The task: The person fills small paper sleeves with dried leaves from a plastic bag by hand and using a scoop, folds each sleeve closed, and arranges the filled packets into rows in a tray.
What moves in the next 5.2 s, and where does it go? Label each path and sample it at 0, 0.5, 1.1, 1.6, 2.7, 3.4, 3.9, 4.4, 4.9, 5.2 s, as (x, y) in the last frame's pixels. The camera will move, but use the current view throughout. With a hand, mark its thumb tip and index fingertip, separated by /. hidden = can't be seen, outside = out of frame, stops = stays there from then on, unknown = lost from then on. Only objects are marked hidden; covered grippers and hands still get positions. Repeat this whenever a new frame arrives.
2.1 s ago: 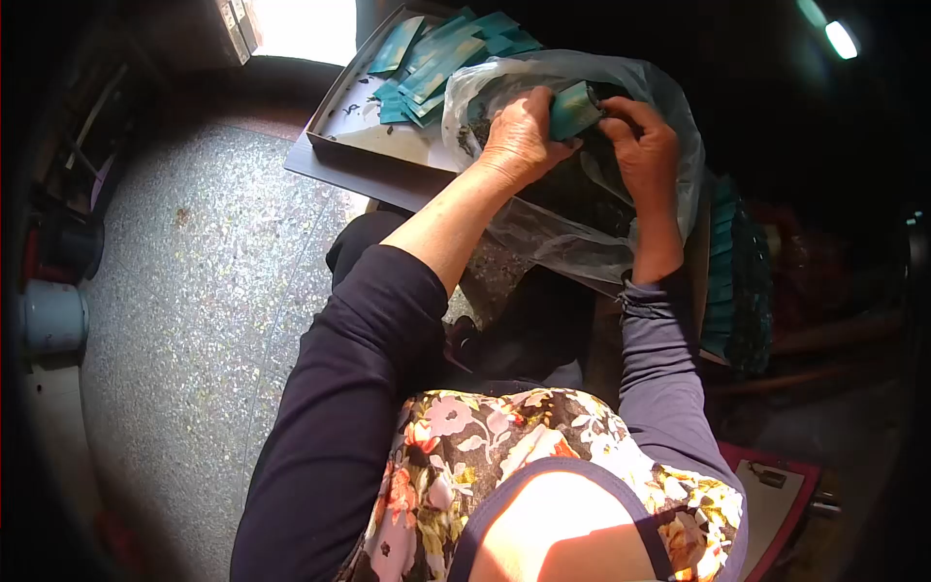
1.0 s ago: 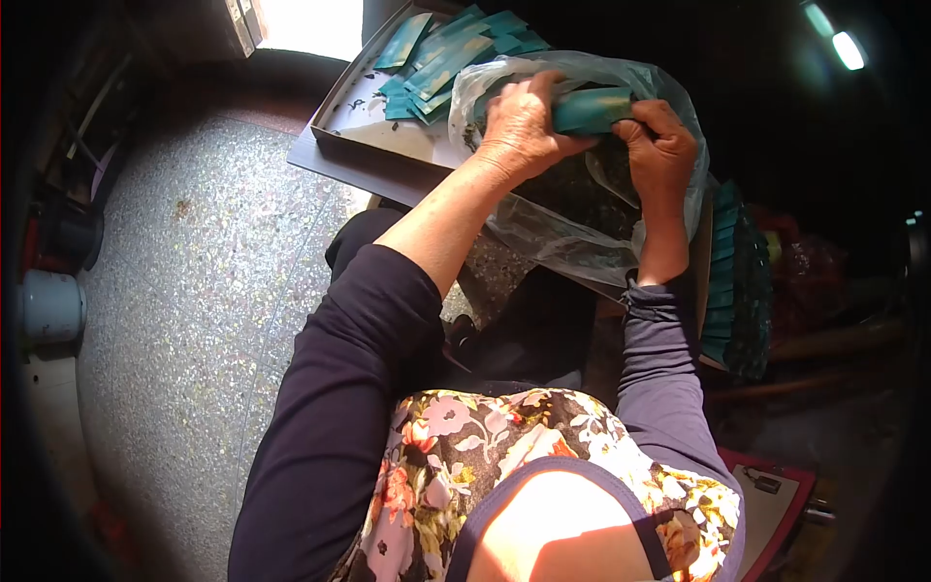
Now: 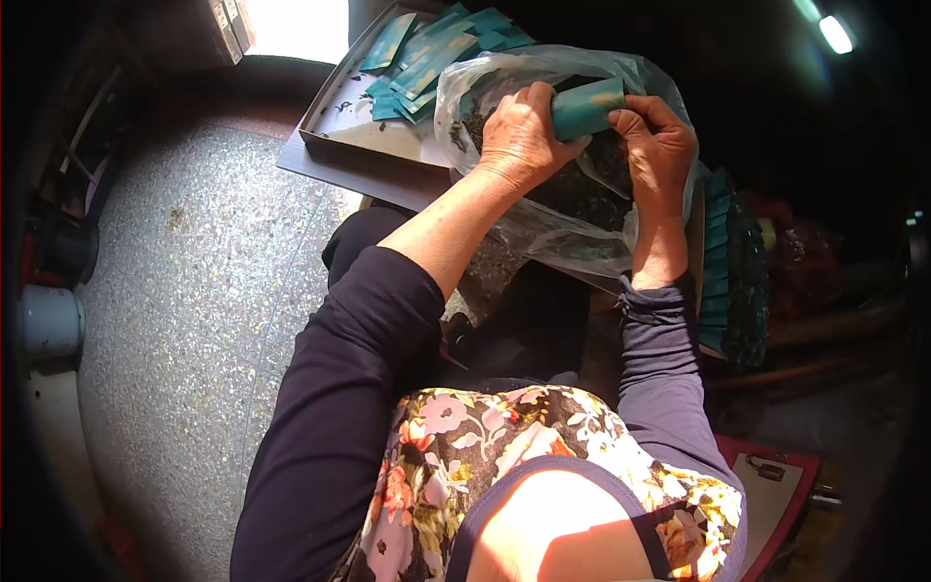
teal paper sleeve: (588, 108) (596, 116) (675, 230) (758, 414) (772, 372) (752, 353) hidden hidden hidden hidden
teal paper sleeve: (387, 42) (387, 42) hidden hidden hidden hidden hidden hidden (396, 34) (415, 2)
left hand: (580, 141)/(550, 99) (579, 145)/(557, 101) (645, 249)/(652, 227) (728, 394)/(747, 383) (756, 343)/(759, 345) (756, 339)/(764, 345) (753, 292)/(763, 294) (467, 45)/(471, 20) (391, 62)/(381, 62) (395, 23)/(388, 28)
right hand: (610, 108)/(615, 97) (625, 121)/(630, 110) (715, 249)/(721, 239) (758, 430)/(764, 430) (773, 385)/(778, 386) (749, 364)/(753, 359) (751, 370)/(755, 362) (762, 352)/(767, 342) (727, 279)/(725, 268) (683, 240)/(681, 232)

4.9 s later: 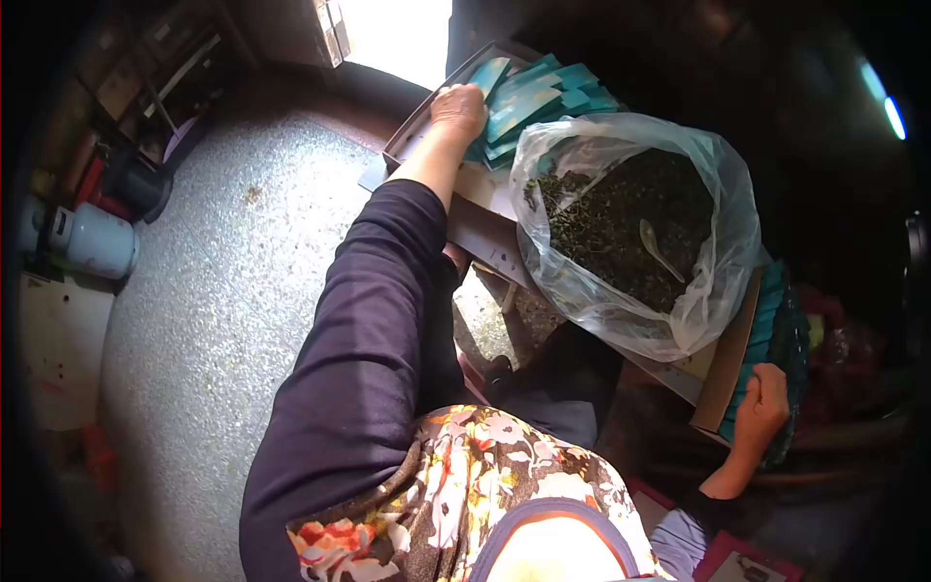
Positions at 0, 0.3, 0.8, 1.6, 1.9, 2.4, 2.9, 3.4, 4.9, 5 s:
teal paper sleeve: (487, 77) (506, 51) (718, 237) (665, 216) (681, 223) (654, 188) (648, 190) (637, 177) (632, 200) (634, 200)
left hand: (479, 105)/(470, 103) (486, 69)/(479, 73) (668, 240)/(674, 228) (652, 252)/(658, 206) (667, 254)/(662, 217) (651, 217)/(645, 176) (641, 224)/(633, 180) (629, 211)/(617, 159) (617, 223)/(621, 174) (624, 227)/(625, 178)
right hand: (759, 380)/(759, 369) (722, 336)/(722, 328) (744, 248)/(748, 234) (689, 225)/(701, 234) (691, 234)/(699, 237) (674, 258)/(674, 253) (667, 263)/(665, 265) (696, 245)/(691, 241) (673, 223)/(669, 214) (670, 214)/(668, 203)

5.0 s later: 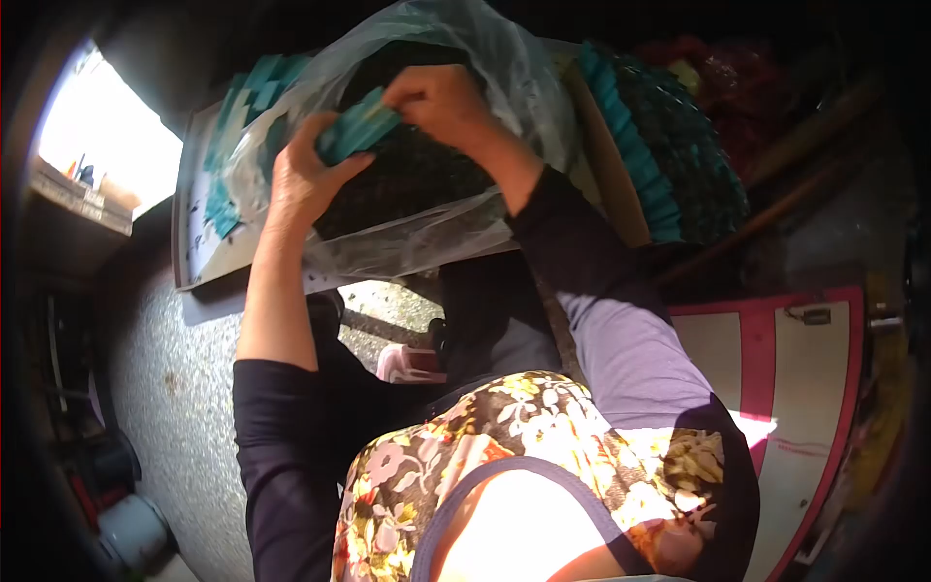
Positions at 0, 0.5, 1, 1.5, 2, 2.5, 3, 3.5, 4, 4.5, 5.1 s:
teal paper sleeve: (358, 127) (331, 119) (339, 121) (352, 128) (388, 187) (342, 206) (355, 202) (357, 199) (386, 187) stops
small clear plastic scoop: hidden (415, 78) (412, 95) (409, 109) (407, 122) (413, 119) (417, 121) (418, 123) (423, 121) stops
left hand: (367, 159)/(336, 117) (351, 148)/(306, 117) (355, 156)/(314, 121) (359, 161)/(325, 124) (369, 225)/(357, 149) (341, 239)/(325, 173) (369, 228)/(335, 174) (380, 220)/(333, 174) (406, 211)/(365, 161) (404, 214)/(368, 156) (398, 217)/(368, 156)
right hand: (398, 105)/(385, 99) (444, 60)/(436, 62) (398, 138)/(387, 137) (400, 144)/(390, 143) (398, 154)/(393, 147) (402, 157)/(396, 141) (400, 160)/(400, 147) (398, 160)/(398, 152) (394, 165)/(401, 153) (392, 174)/(399, 157) (393, 174)/(398, 157)

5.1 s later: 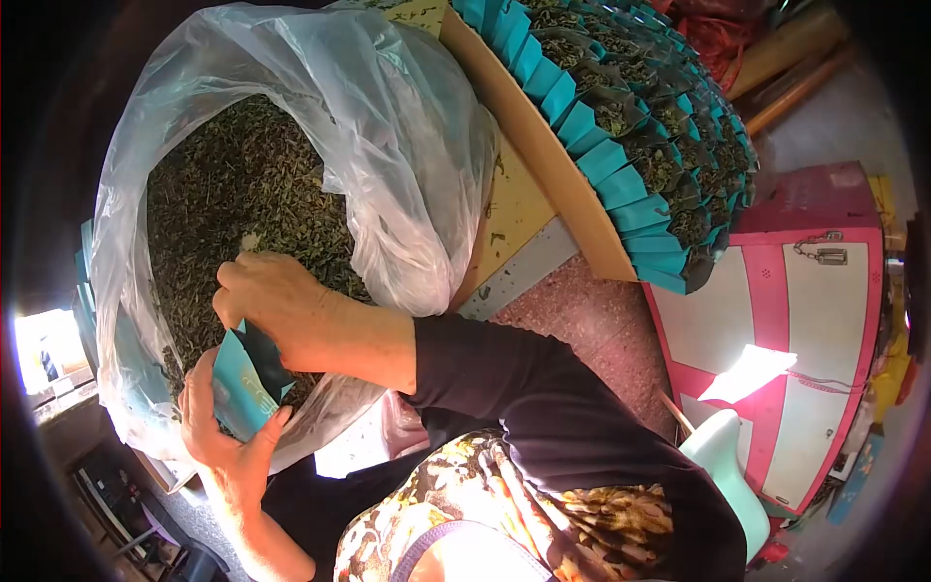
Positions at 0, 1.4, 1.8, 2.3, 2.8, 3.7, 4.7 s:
teal paper sleeve: (247, 383) (244, 376) (243, 369) (116, 371) (139, 350) (177, 321) (144, 324)
small clear plastic scoop: (250, 243) (253, 243) (254, 243) (238, 263) (220, 286) hidden hidden
left hand: (283, 412)/(209, 352) (283, 404)/(212, 349) (278, 401)/(211, 344) (152, 382)/(109, 361) (181, 378)/(116, 344) (215, 349)/(148, 318) (183, 351)/(130, 328)
right hand: (249, 346)/(240, 327) (253, 341)/(225, 322) (245, 337)/(233, 321) (236, 292)/(221, 294) (250, 227)/(217, 238) (188, 292)/(167, 321) (249, 271)/(230, 284)

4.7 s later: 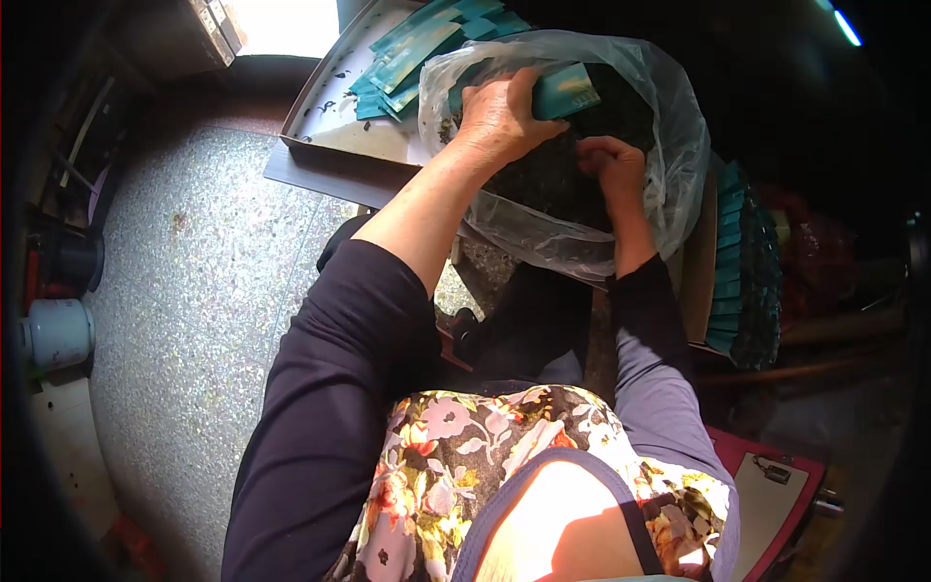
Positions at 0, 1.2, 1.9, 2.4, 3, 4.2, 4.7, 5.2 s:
teal paper sleeve: (563, 93) (572, 101) (566, 97) (567, 106) (569, 100) (579, 92) (590, 86) (611, 109)
small clear plastic scoop: hidden (612, 95) hidden hidden (601, 85) (596, 181) stops
left hand: (559, 127)/(536, 76) (569, 136)/(549, 86) (560, 133)/(534, 80) (561, 141)/(540, 89) (572, 133)/(552, 83) (589, 131)/(558, 67) (590, 131)/(558, 90) (606, 156)/(608, 140)
right hand: (590, 155)/(578, 146) (647, 103)/(630, 98) (579, 148)/(567, 138) (661, 135)/(650, 119) (639, 88)/(618, 88) (610, 94)/(610, 88) (629, 83)/(627, 78) (657, 109)/(653, 103)

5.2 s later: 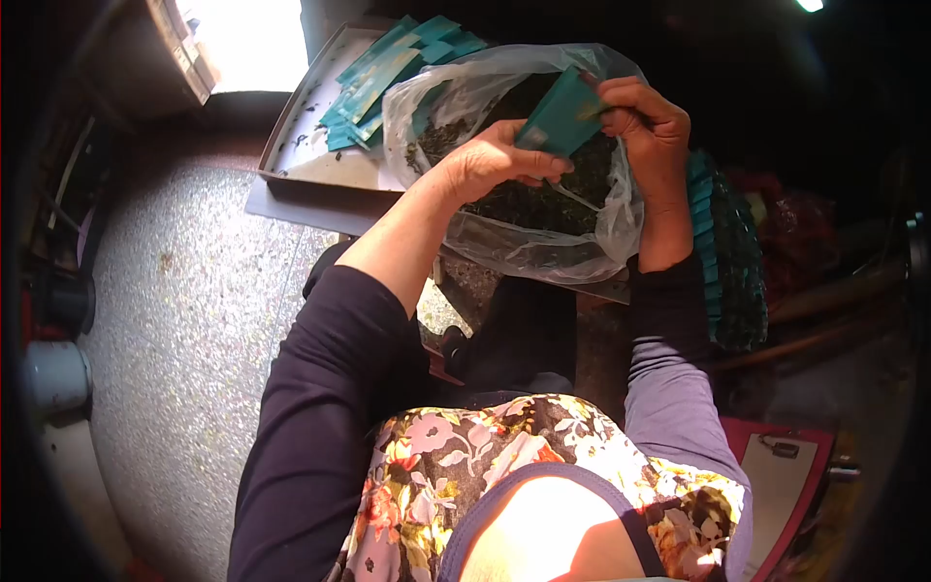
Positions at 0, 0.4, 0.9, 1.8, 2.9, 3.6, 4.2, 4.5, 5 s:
teal paper sleeve: (563, 115) (568, 167) (729, 364) (766, 372) (742, 331) (734, 330) stops
left hand: (563, 161)/(566, 146) (581, 202)/(579, 189) (699, 377)/(719, 347) (748, 332)/(749, 337) (746, 319)/(753, 320) (757, 304)/(771, 304) (633, 261)/(649, 257) (639, 253)/(653, 251) (624, 239)/(637, 235)
right hand: (606, 109)/(601, 104) (636, 202)/(642, 186) (747, 384)/(754, 386) (774, 388)/(775, 391) (758, 347)/(761, 343) (744, 344)/(748, 339) (751, 346)/(755, 341) (765, 318)/(772, 306) (756, 317)/(760, 309)

